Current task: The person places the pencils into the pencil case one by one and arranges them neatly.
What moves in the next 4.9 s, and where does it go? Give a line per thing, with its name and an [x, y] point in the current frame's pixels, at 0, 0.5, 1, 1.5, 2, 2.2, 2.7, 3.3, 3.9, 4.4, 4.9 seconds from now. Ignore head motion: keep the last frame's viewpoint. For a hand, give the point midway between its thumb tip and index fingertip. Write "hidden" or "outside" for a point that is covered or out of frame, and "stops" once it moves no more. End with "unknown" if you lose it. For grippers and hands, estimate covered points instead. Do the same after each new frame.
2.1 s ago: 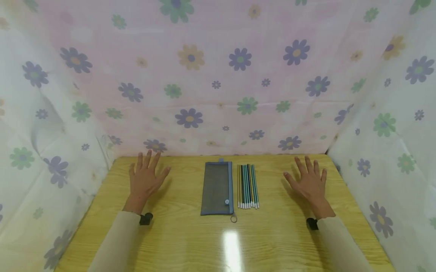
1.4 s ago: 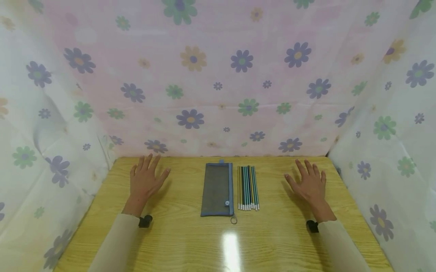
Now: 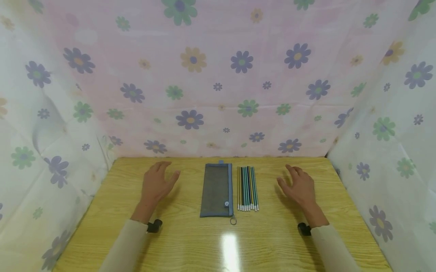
left hand: [170, 167] [180, 170] [189, 173] [198, 178] [207, 181] [212, 182] [220, 187] [226, 189] [226, 190] [223, 189] [224, 193]
right hand: [278, 172] [273, 174] [267, 176] [262, 178] [258, 180] [257, 181] [254, 184] [253, 187] [252, 187] [252, 188] [254, 192]

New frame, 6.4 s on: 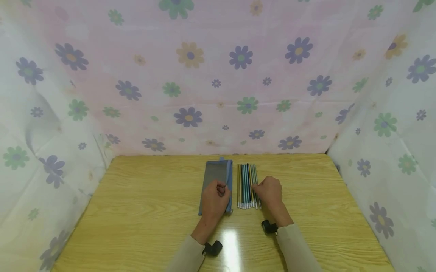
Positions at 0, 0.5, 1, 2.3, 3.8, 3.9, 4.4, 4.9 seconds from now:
teal striped pencil: [258, 185] [258, 184] [254, 183] [236, 186] [228, 186] [228, 186] hidden hidden
right hand: [253, 190] [253, 189] [249, 187] [231, 189] [223, 186] [223, 186] [230, 183] [240, 183]

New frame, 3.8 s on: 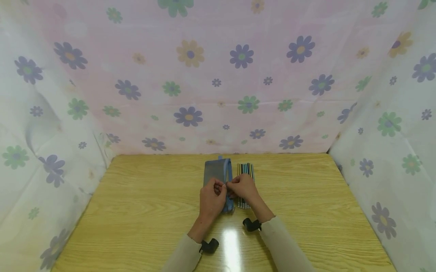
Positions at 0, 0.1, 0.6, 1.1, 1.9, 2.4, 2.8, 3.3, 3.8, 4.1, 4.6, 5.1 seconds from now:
right hand: [223, 186] [223, 186] [231, 183] [240, 183] [250, 184] stops

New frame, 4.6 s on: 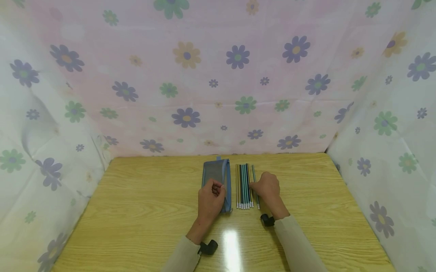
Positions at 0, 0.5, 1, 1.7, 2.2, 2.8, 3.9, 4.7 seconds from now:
teal striped pencil: [255, 186] [255, 186] [250, 185] [241, 185] [236, 185] [232, 185] [228, 185] hidden
right hand: [251, 185] [250, 186] [246, 186] [238, 188] [233, 187] [228, 186] [223, 185] [233, 186]

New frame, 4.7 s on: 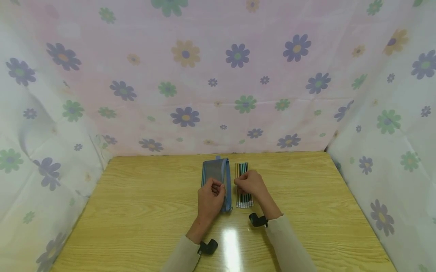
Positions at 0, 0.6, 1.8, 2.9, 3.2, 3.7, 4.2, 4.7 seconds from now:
yellow striped pencil: hidden [251, 185] [251, 184] [252, 184] [252, 184] [252, 184] [248, 183] [242, 183]
right hand: [232, 185] [239, 183] [247, 185] [247, 183] [246, 183] [247, 184] [245, 185] [239, 184]

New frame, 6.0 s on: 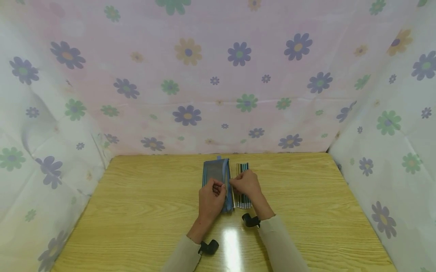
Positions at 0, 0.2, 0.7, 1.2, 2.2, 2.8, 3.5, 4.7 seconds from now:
right hand: [228, 185] [228, 185] [227, 184] [225, 183] [234, 183] [241, 181] [246, 183] [248, 182]

